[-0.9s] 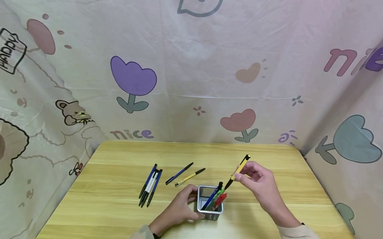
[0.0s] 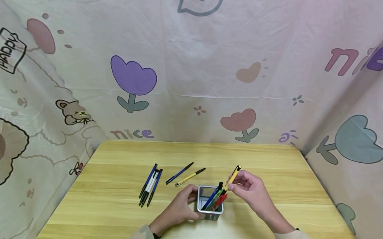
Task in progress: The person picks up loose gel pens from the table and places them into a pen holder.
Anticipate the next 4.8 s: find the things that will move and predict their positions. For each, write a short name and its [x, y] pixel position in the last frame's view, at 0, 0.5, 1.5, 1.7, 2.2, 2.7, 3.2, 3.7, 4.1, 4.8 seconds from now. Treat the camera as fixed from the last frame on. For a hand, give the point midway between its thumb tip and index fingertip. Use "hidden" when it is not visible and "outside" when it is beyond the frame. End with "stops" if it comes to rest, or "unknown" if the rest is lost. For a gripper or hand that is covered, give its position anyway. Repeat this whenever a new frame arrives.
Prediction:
yellow gel pen: [230, 181] [230, 189] [215, 203] stops
left hand: [199, 207] [199, 207] [200, 207] [200, 207] [199, 207] [199, 207] [200, 207] [184, 192] [155, 167] [145, 173]
right hand: [226, 186] [224, 188] [220, 199] [218, 202] [213, 205] stops

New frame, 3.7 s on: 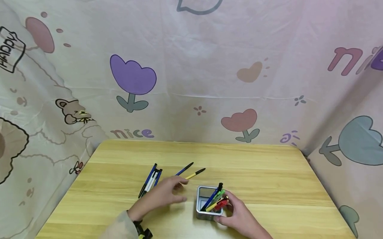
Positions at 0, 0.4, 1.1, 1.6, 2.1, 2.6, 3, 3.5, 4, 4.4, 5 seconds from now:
blue gel pen: [147, 181] [147, 181] [148, 179] [146, 179] [145, 180] [145, 177] [149, 172] [157, 167] [169, 165] [181, 167] [194, 170]
left hand: [183, 192] [155, 167] [145, 173] [144, 177] [142, 178] [143, 177] [146, 169] [155, 163] [166, 162] [177, 165] [189, 171]

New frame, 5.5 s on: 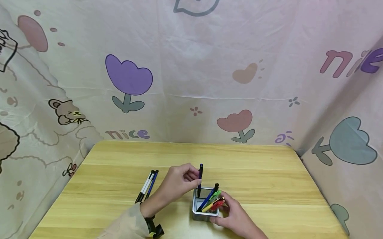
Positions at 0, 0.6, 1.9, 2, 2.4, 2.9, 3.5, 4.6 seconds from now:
blue gel pen: [200, 181] [203, 191] [206, 196] stops
white gel pen: [143, 189] [143, 189] [143, 189] [143, 189] [143, 189] [143, 189] [142, 188] [146, 179]
left hand: [196, 182] [201, 191] [185, 175] [179, 173] [162, 175] [142, 179] [139, 184] [145, 177]

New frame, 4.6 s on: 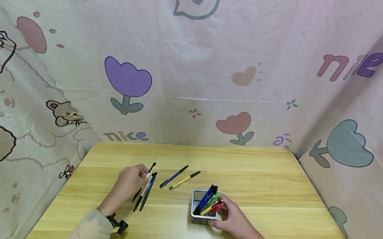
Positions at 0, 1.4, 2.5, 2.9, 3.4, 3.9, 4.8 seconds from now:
white gel pen: [144, 181] [189, 179] [204, 194] [203, 196] stops
left hand: [143, 179] [186, 179] [202, 195] [204, 196] [196, 185] [172, 174] [148, 180]

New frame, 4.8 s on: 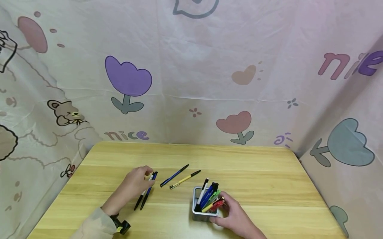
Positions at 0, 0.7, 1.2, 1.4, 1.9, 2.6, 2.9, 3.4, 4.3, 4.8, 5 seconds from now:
white gel pen: [144, 191] [144, 190] [145, 190] [144, 190] [146, 184] [157, 176] [164, 174] [176, 173] [200, 179] [204, 190] [205, 192]
left hand: [148, 179] [141, 190] [139, 193] [139, 192] [143, 186] [153, 177] [160, 175] [172, 173] [196, 182] [202, 192] [202, 195]

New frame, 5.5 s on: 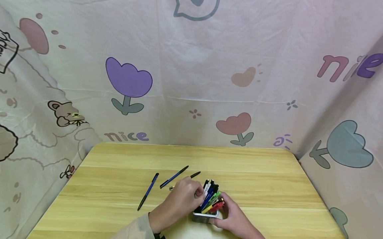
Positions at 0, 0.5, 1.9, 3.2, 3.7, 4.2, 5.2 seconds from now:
blue gel pen: [148, 192] [148, 192] [148, 191] [151, 185] [159, 180] [170, 175] [193, 176]
left hand: [200, 197] [192, 186] [148, 183] [150, 183] [159, 178] [168, 174] [191, 179]

